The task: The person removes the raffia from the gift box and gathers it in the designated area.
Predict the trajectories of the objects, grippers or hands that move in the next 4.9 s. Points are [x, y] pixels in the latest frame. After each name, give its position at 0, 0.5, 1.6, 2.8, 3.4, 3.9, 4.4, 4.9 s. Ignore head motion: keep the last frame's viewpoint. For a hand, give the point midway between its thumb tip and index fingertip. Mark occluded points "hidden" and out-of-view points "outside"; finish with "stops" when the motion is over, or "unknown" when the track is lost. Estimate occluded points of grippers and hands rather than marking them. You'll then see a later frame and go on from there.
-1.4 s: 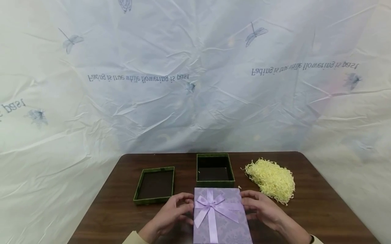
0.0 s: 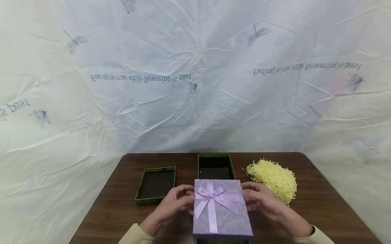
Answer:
purple gift box lid with bow: [221, 207] [222, 200] [221, 188] [220, 183] [217, 180] [217, 176] [216, 173] [217, 172]
left hand: [196, 196] [196, 188] [196, 176] [197, 174] [194, 174] stops
right hand: [241, 192] [242, 185] [243, 172] stops

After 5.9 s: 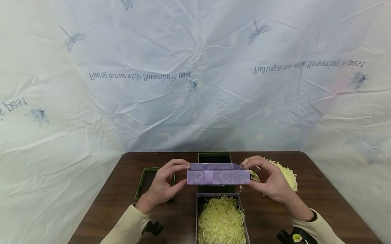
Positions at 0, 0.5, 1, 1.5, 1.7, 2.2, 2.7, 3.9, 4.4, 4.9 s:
left hand: [190, 175] [189, 176] [189, 177] [187, 177] [188, 179] [189, 180] [188, 179] [192, 183] [190, 181] [190, 169]
right hand: [248, 176] [248, 179] [247, 180] [247, 179] [248, 179] [248, 174] [247, 167] [240, 171] stops

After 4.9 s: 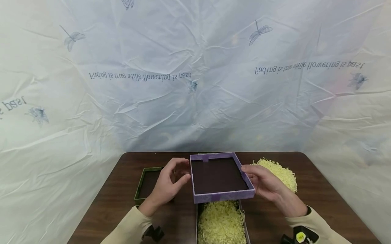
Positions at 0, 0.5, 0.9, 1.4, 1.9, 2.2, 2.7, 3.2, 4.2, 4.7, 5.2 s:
purple gift box lid with bow: [220, 177] [220, 177] [217, 178] [214, 179] [207, 180] [203, 181] [195, 183] [189, 185] [178, 197] [171, 201] [164, 205]
left hand: [190, 170] [192, 172] [191, 173] [187, 174] [182, 174] [179, 175] [173, 176] [167, 178] [156, 190] [148, 194] [142, 199]
right hand: [242, 171] [241, 172] [239, 173] [235, 174] [230, 176] [226, 176] [218, 181] [211, 183] [202, 193] [197, 195] [190, 198]

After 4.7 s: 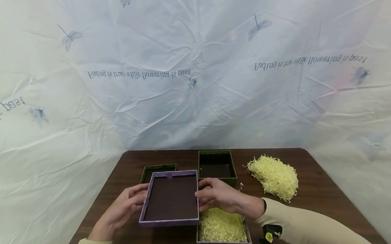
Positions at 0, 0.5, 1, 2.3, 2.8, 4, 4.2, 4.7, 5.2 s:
purple gift box lid with bow: [172, 198] [164, 201] [156, 210] [147, 219] [147, 219] [146, 219] [147, 220] stops
left hand: [149, 191] [143, 196] [136, 205] [125, 214] [125, 217] [126, 221] [126, 222] stops
right hand: [197, 192] [190, 195] [182, 204] [171, 216] [169, 219] [164, 224] stops

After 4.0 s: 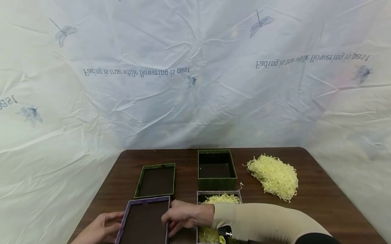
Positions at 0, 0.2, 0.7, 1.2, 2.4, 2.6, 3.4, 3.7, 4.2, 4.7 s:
purple gift box lid with bow: [145, 222] [146, 223] [146, 225] [145, 227] [143, 230] stops
left hand: [124, 223] [124, 224] [124, 225] [124, 226] [128, 211] [132, 207] [153, 206] [162, 204] [171, 204] [178, 203]
right hand: [164, 226] [164, 227] [165, 226] [163, 228] [171, 209] [175, 206] [193, 206] [202, 207] [208, 212] [210, 215]

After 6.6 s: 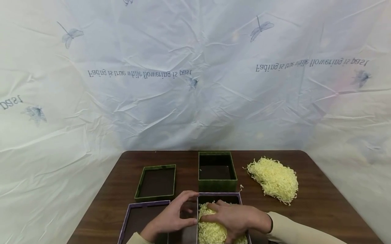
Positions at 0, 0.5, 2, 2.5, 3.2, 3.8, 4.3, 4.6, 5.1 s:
bunch of yellow raffia: [217, 229] [217, 229] [219, 228] [219, 226] [220, 225] [220, 222] [219, 221] [220, 218] [219, 215]
right hand: [211, 239] [210, 238] [213, 228] [214, 226] [216, 222] [217, 219] [219, 212] [218, 212] [218, 209]

